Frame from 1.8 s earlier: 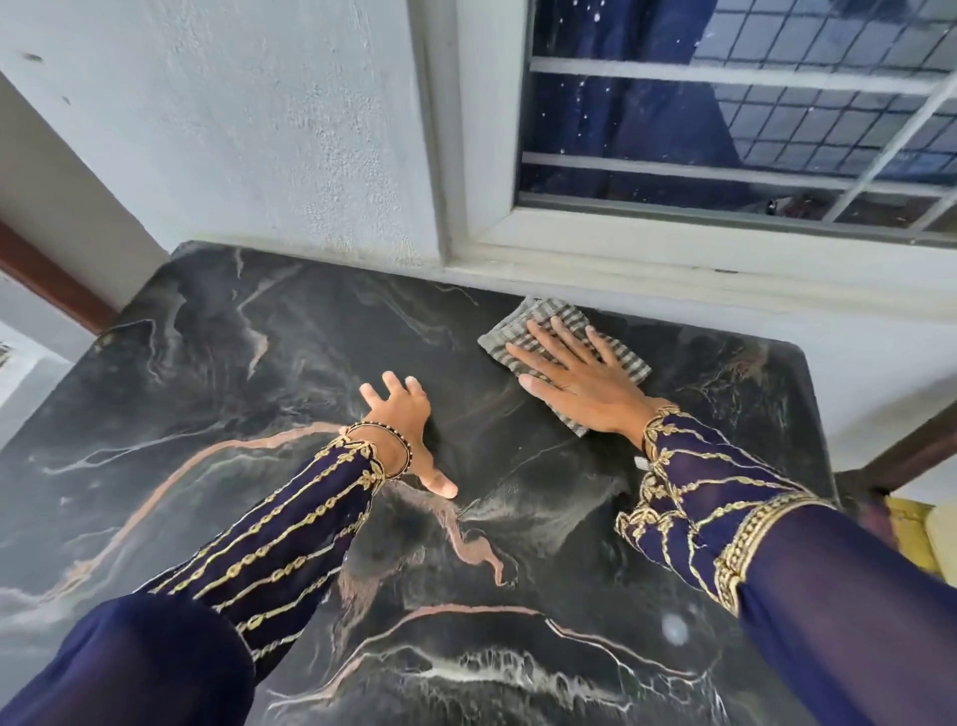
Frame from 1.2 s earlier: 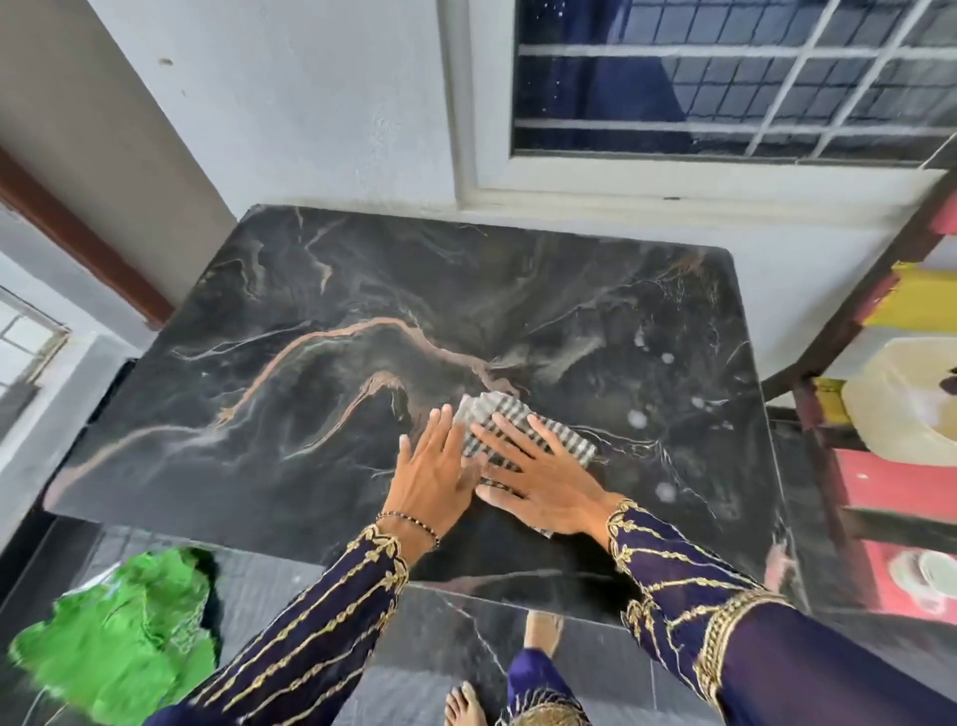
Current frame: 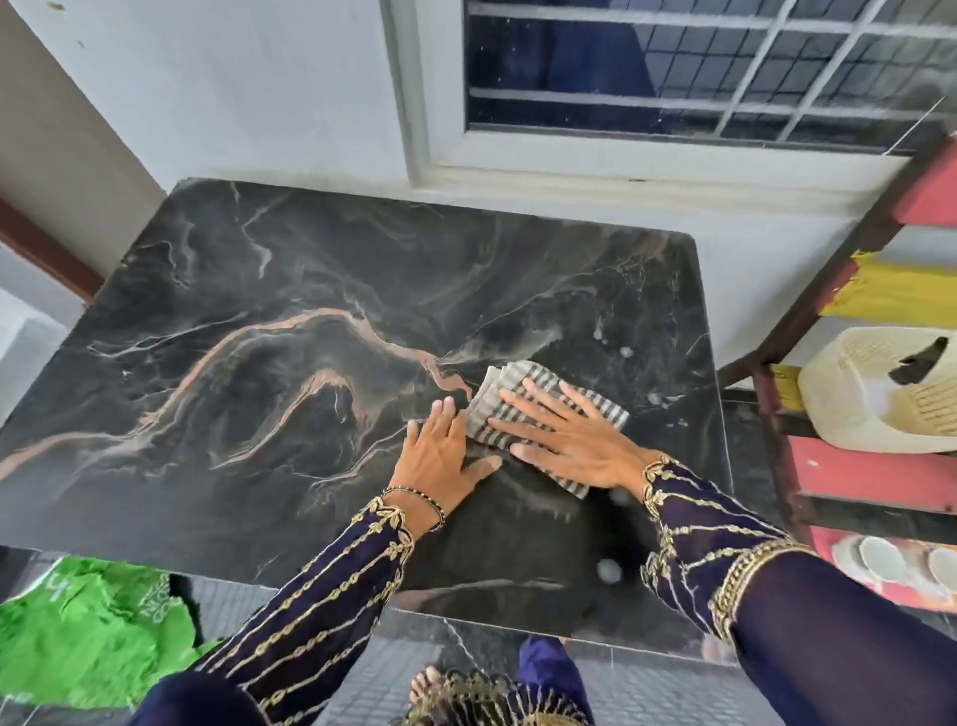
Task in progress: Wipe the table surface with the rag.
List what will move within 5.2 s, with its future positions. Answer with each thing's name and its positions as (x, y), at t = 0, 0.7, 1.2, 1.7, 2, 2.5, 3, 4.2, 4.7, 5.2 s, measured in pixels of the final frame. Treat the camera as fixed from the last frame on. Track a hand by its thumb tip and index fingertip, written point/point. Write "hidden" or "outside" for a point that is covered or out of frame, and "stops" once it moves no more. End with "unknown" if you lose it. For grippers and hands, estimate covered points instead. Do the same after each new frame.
striped grey rag: (544, 422) (558, 246) (599, 242) (598, 305) (591, 395) (577, 562) (629, 605) (644, 240) (664, 242) (677, 315)
left hand: (495, 453)/(463, 404) (531, 371)/(472, 294) (531, 370)/(472, 290) (532, 366)/(480, 291) (543, 419)/(509, 383) (502, 565)/(476, 524) (558, 548)/(530, 505) (635, 355)/(564, 281) (633, 357)/(563, 282) (634, 351)/(578, 288)
right hand: (521, 446)/(495, 411) (539, 259)/(520, 237) (574, 252)/(563, 225) (567, 323)/(554, 290) (560, 419)/(542, 381) (547, 610)/(515, 565) (613, 645)/(573, 608) (626, 249)/(604, 231) (645, 246)/(626, 224) (652, 329)/(641, 296)

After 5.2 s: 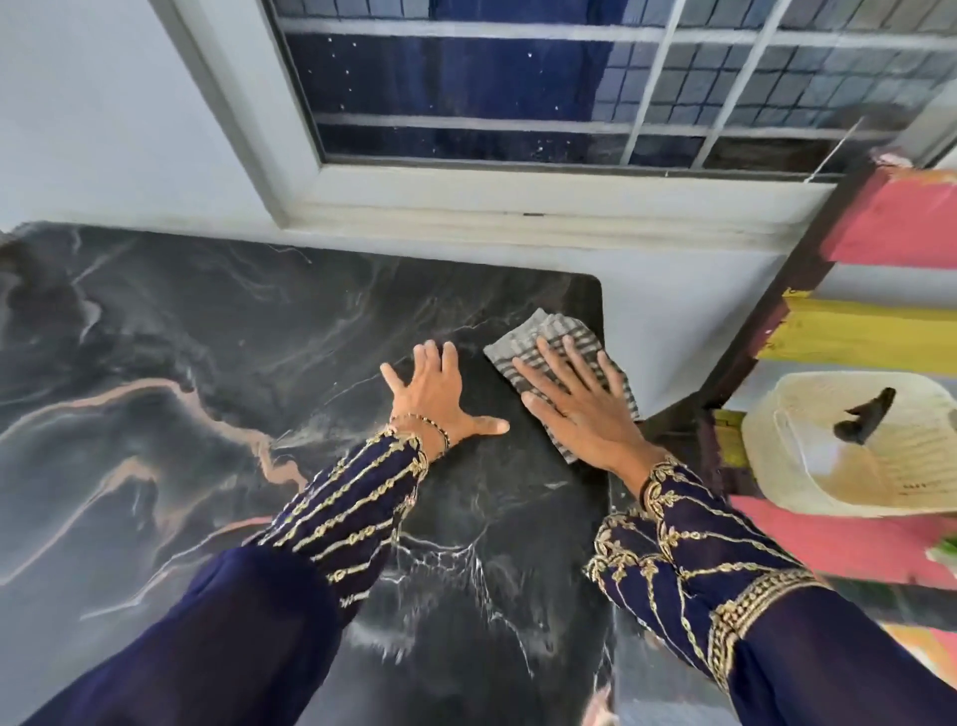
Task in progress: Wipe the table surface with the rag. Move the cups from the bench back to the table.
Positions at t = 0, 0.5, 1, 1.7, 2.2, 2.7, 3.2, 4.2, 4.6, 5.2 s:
striped grey rag: (559, 377) (562, 576) (553, 701) (530, 688) (711, 571) (865, 495) (857, 449) stops
white cup: (818, 654) (818, 654) (818, 654) (818, 654) (818, 654) (818, 654) (818, 654) (815, 656) (810, 599) (511, 665)
white cup: (897, 668) (897, 668) (897, 668) (897, 668) (897, 668) (897, 668) (897, 668) (879, 658) (907, 625) (651, 658)
left hand: (507, 423)/(448, 345) (434, 688)/(415, 607) outside outside/(396, 693) (740, 601)/(732, 571) (886, 529)/(876, 523) (850, 543)/(840, 536) (810, 643)/(792, 616) (810, 593)/(781, 579) (476, 685)/(476, 666)
right hand: (528, 395)/(521, 354) (512, 696)/(506, 612) outside outside (861, 606)/(806, 573) outside outside/(951, 417) (875, 689)/(877, 628) (889, 658)/(891, 584) (615, 719)/(632, 589)

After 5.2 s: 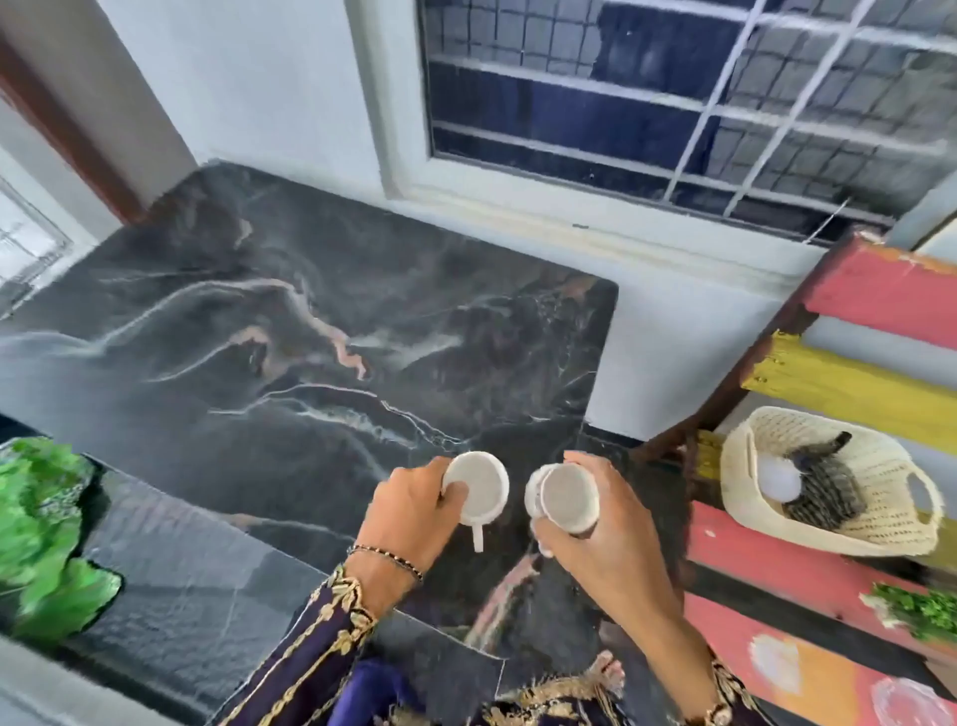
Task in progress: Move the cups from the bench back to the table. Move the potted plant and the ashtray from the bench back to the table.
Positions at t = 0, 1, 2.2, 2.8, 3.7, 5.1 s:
white cup: (476, 489) (201, 342) (194, 334) stops
white cup: (564, 500) (299, 372) stops
small potted plant: (915, 612) (915, 612) (915, 612) (915, 612) (915, 612) (678, 551)
clear glass ashtray: (911, 705) (911, 705) (911, 705) (911, 705) (918, 720) (719, 612)
left hand: (452, 479)/(454, 479) (173, 329)/(180, 338) (203, 286)/(201, 286) (513, 392)/(507, 385) (908, 642)/(935, 617) (689, 575)/(698, 542)
right hand: (531, 527)/(564, 459) (267, 387)/(302, 357) (287, 375)/(341, 354) (529, 439)/(554, 429) outside (690, 635)/(736, 570)

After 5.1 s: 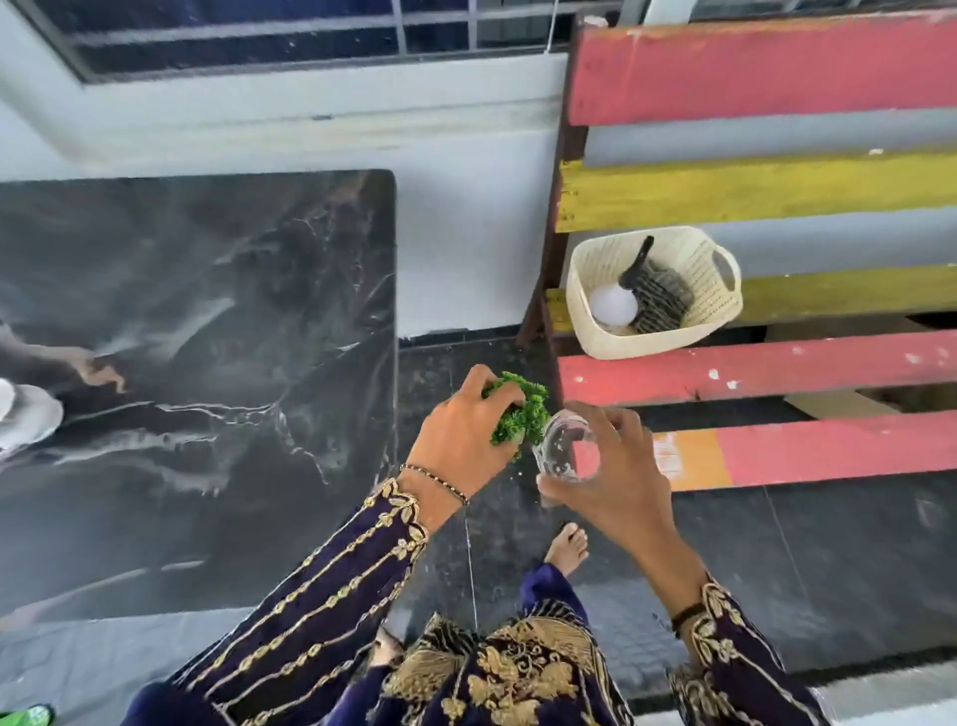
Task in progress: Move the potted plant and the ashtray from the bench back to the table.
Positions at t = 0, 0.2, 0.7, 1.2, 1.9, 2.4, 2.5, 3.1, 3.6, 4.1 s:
small potted plant: (516, 412) (365, 425) (50, 411) (22, 256) outside outside outside outside outside outside
clear glass ashtray: (568, 448) (424, 477) (93, 448) (117, 281) (209, 226) (207, 229) (198, 231) (231, 234) stops
left hand: (515, 430)/(516, 396) (371, 457)/(362, 410) (63, 439)/(45, 389) (34, 276)/(29, 239) (27, 263)/(20, 230) outside outside outside outside outside
right hand: (541, 481)/(565, 405) (413, 508)/(438, 410) (143, 483)/(150, 373) (129, 323)/(146, 250) (188, 254)/(216, 199) (160, 251)/(199, 202) (139, 251)/(179, 203) outside outside outside

